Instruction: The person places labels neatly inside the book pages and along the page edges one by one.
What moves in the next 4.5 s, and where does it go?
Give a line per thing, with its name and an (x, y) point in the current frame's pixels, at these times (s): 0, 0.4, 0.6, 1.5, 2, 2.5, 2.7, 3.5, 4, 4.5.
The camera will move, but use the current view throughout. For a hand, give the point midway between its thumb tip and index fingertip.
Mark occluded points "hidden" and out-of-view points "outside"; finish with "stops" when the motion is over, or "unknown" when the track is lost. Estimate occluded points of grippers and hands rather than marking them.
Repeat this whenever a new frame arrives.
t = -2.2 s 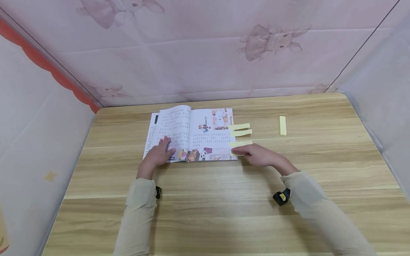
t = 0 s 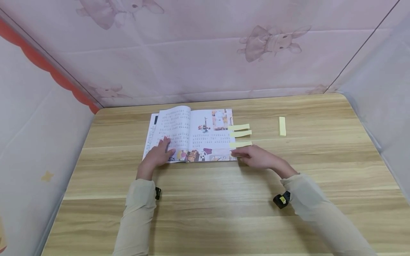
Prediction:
left hand: (170, 144) (169, 144) (169, 143) (155, 150) (150, 154) (151, 155) (150, 155) (148, 146) (161, 142) unknown

